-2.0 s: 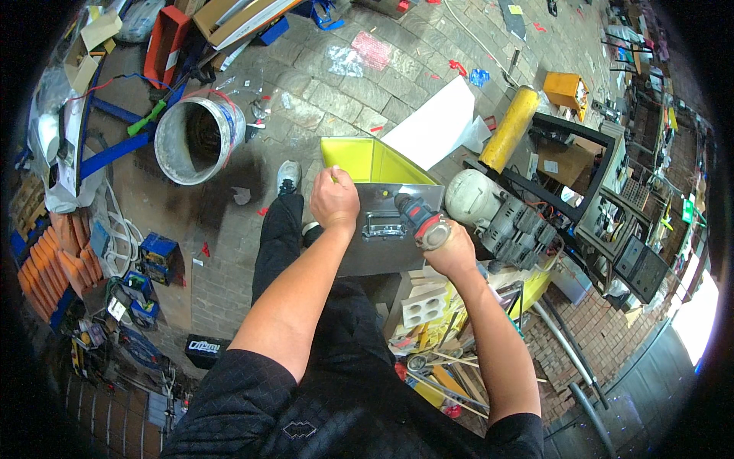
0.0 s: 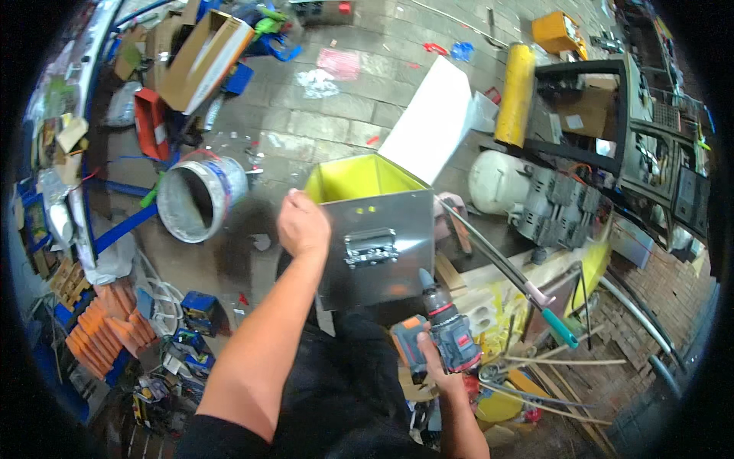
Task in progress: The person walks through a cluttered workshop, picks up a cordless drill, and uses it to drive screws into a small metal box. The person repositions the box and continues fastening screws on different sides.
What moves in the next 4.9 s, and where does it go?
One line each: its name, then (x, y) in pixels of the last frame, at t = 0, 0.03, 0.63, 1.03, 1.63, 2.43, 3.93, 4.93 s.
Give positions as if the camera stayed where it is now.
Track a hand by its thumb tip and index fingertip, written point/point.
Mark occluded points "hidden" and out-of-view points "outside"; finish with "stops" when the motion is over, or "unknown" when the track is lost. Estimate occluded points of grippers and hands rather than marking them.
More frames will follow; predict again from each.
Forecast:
red and grey cordless drill: (445, 330) (445, 327) (444, 334) (453, 334) (458, 361) (466, 380) (393, 289) (397, 254)
metal box with yellow lining: (370, 229) (369, 228) (375, 248) (371, 259) (368, 258) (387, 334) (370, 236) (374, 222)
left hand: (296, 190)/(305, 197) (295, 190)/(305, 198) (335, 226)/(324, 221) (336, 263)/(323, 240) (321, 286)/(310, 263) (425, 384)/(439, 360) (314, 195)/(313, 198) (318, 175)/(316, 186)
right hand: (421, 342)/(426, 331) (421, 342)/(427, 331) (426, 352)/(438, 340) (433, 351)/(450, 338) (437, 373)/(444, 369) (438, 390)/(445, 386) (387, 310)/(405, 292) (396, 272)/(413, 258)

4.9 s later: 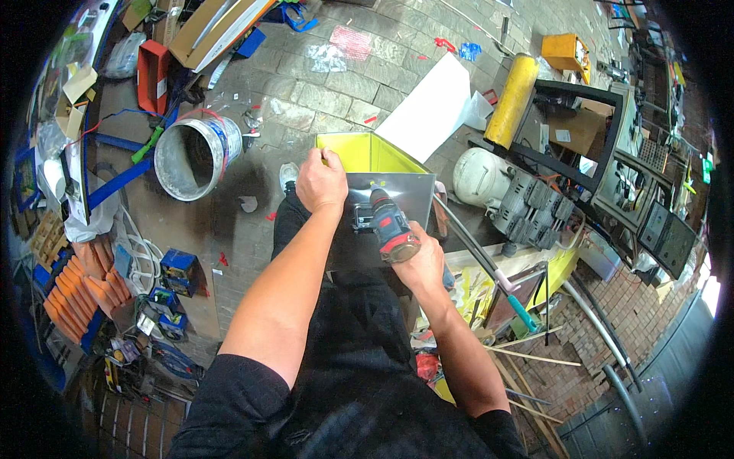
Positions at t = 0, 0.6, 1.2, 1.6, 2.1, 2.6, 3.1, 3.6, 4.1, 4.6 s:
metal box with yellow lining: (372, 197) (368, 199) (366, 197) (362, 194) stops
left hand: (327, 149)/(322, 159) (328, 154)/(324, 171) (328, 159)/(326, 176) (328, 159)/(325, 177) (330, 161)/(327, 177) stops
right hand: (390, 244)/(405, 234) (394, 236)/(409, 230) (395, 234)/(412, 227) (397, 235)/(413, 223) (399, 233)/(412, 223) (408, 235)/(418, 223) stops

